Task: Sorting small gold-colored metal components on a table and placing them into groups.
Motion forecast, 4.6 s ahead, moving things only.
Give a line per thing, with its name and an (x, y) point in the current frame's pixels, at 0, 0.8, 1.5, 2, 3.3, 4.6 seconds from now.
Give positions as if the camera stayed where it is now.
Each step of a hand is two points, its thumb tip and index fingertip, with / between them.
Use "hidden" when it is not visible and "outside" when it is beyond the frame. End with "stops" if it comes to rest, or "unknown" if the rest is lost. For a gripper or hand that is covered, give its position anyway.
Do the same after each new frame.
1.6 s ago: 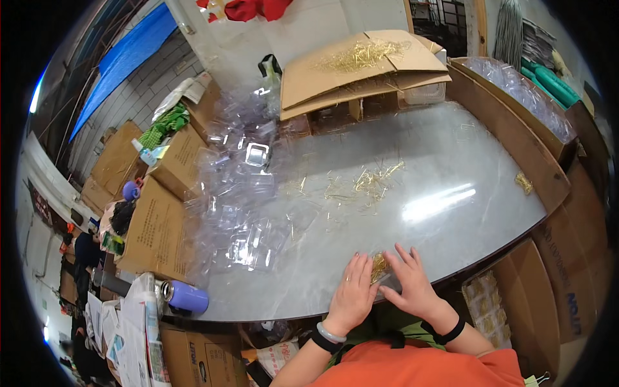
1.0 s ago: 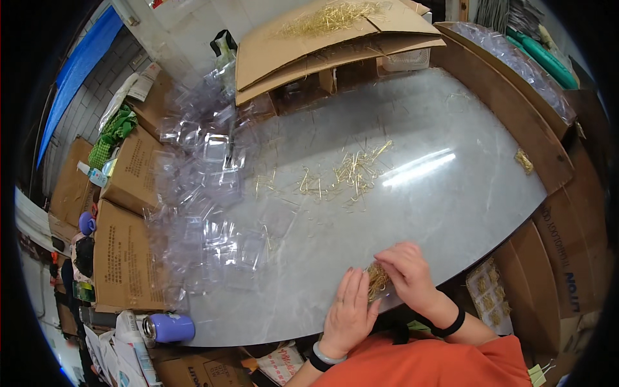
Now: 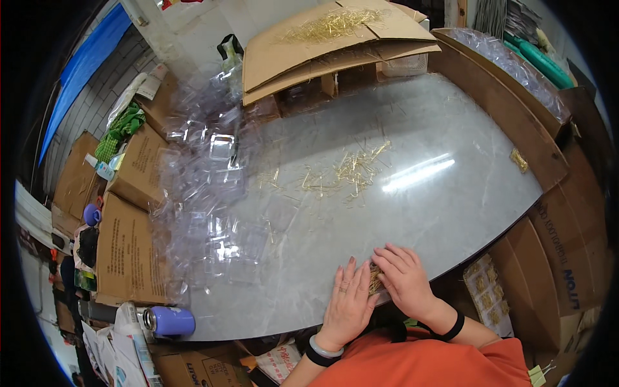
clear plastic box of gold pins: (375, 281) (377, 279) (366, 286) (354, 290) (381, 277) (513, 172)
left hand: (373, 294)/(366, 262) (368, 287)/(366, 262) (369, 290)/(351, 262) (359, 288)/(334, 257) (378, 298)/(354, 259) (387, 293)/(369, 265)
right hand: (381, 277)/(376, 255) (385, 272)/(389, 266) (374, 300)/(376, 270) (367, 299)/(361, 271) (391, 282)/(384, 257) (385, 127)/(396, 108)

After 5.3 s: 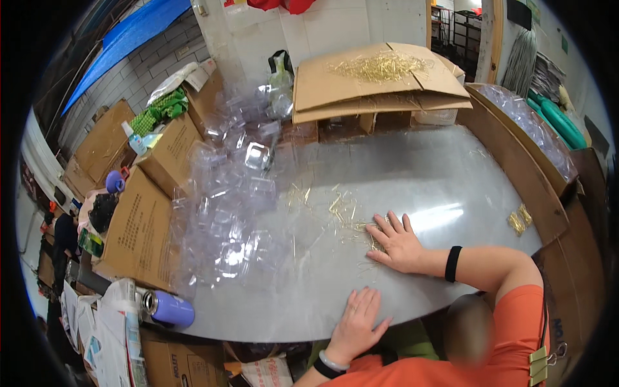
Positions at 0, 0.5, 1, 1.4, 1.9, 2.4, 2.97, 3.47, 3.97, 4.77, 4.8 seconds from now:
bunch of gold pins: (377, 242) (390, 274) (383, 288) (384, 294) (385, 302) (390, 302) (376, 308) (372, 305) (373, 303) (377, 311) (379, 310)
left hand: (388, 319)/(377, 294) (370, 305)/(361, 283) (373, 310)/(371, 292) (378, 310)/(361, 277) (382, 310)/(374, 275) (390, 312)/(379, 278) (369, 318)/(359, 280) (359, 317)/(356, 292) (357, 316)/(354, 297) (368, 320)/(357, 295) (365, 320)/(356, 294)
right hand: (369, 256)/(369, 226) (434, 265)/(411, 256) (389, 286)/(376, 277) (409, 270)/(416, 257) (399, 300)/(382, 284) (400, 300)/(398, 295) (385, 310)/(379, 286) (377, 309)/(377, 290) (376, 315)/(377, 290) stops

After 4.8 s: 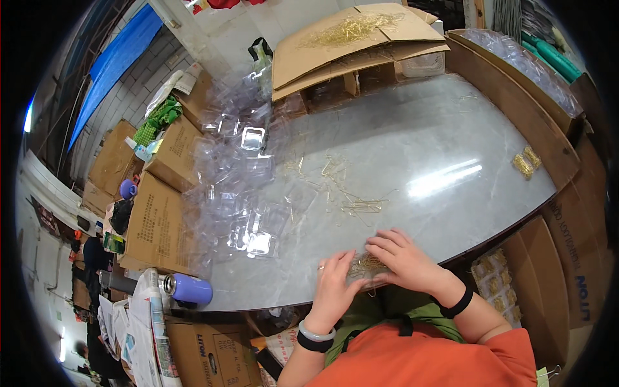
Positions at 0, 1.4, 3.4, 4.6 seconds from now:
left hand: (365, 279)/(352, 253) (378, 268)/(374, 236) (354, 278)/(341, 250) (354, 278)/(349, 260)
right hand: (378, 273)/(371, 248) (380, 262)/(374, 229) (377, 263)/(363, 253) (372, 269)/(364, 251)

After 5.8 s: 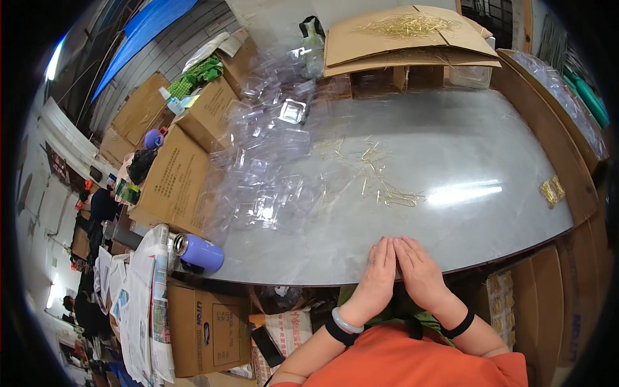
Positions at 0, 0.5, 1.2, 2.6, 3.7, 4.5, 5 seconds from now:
bunch of gold pins: hidden (398, 246) (401, 246) (378, 277) (387, 260) (373, 251) (362, 247)
small clear plastic box: (337, 178) (327, 173) (331, 204) (380, 281) (389, 263) (373, 250) (362, 247)
bunch of gold pins: (384, 182) (384, 182) (384, 182) (384, 182) (384, 182) (384, 182) (386, 204)
left hand: (385, 270)/(389, 239) (341, 195)/(331, 166) (323, 182)/(339, 183) (366, 265)/(379, 259) (389, 278)/(379, 251) (374, 267)/(368, 245) (371, 268)/(358, 244)
right hand: (404, 267)/(397, 241) (415, 254)/(408, 237) (415, 254)/(409, 237) (390, 284)/(388, 271) (403, 271)/(409, 262) (387, 171)/(382, 163) (382, 209)/(370, 187)

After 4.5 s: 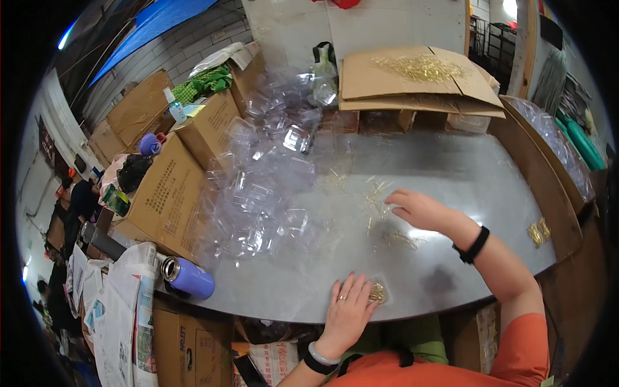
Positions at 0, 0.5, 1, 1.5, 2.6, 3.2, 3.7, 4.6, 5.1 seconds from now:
bunch of gold pins: (377, 292) (367, 289) (351, 280) (341, 277) stops
small clear plastic box: (377, 291) (367, 289) (349, 281) (341, 277) stops
bunch of gold pins: (387, 218) (386, 244) (409, 268) (401, 271) (407, 282) (407, 288) (411, 286) (397, 297) (390, 295)
left hand: (374, 305)/(370, 285) (371, 306)/(360, 284) (361, 304)/(349, 283) (401, 305)/(380, 274) (399, 297)/(392, 265) (397, 299)/(401, 272) (400, 302)/(402, 275) (393, 303)/(399, 266) (380, 308)/(375, 286)
right hand: (393, 213)/(387, 205) (382, 249)/(371, 226) (437, 271)/(435, 250) (426, 287)/(415, 274) (417, 300)/(424, 269) (409, 300)/(414, 274) (429, 299)/(439, 275) (400, 308)/(399, 286) (396, 310)/(396, 283)

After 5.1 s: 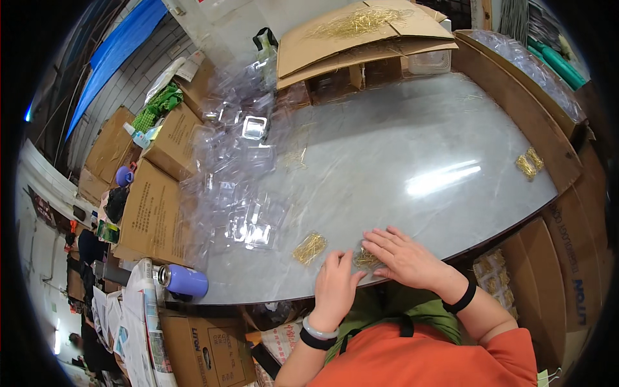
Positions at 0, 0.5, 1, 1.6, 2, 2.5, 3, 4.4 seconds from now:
bunch of gold pins: (367, 257) (374, 255) (374, 255) (378, 254) (398, 248) stops
small clear plastic box: hidden hidden hidden hidden hidden hidden (294, 213) (389, 225)
left hand: (361, 273)/(350, 251) (365, 261)/(367, 241) (363, 269)/(362, 243) (376, 269)/(369, 236) (389, 265)/(386, 233) (386, 262)/(387, 237) (389, 264)/(392, 238) (396, 264)/(388, 243)
right hand: (377, 272)/(368, 245) (383, 269)/(372, 245) (384, 265)/(376, 242) (387, 264)/(377, 239) (421, 256)/(417, 222) (404, 262)/(398, 236) (327, 216)/(311, 215) (398, 219)/(382, 209)

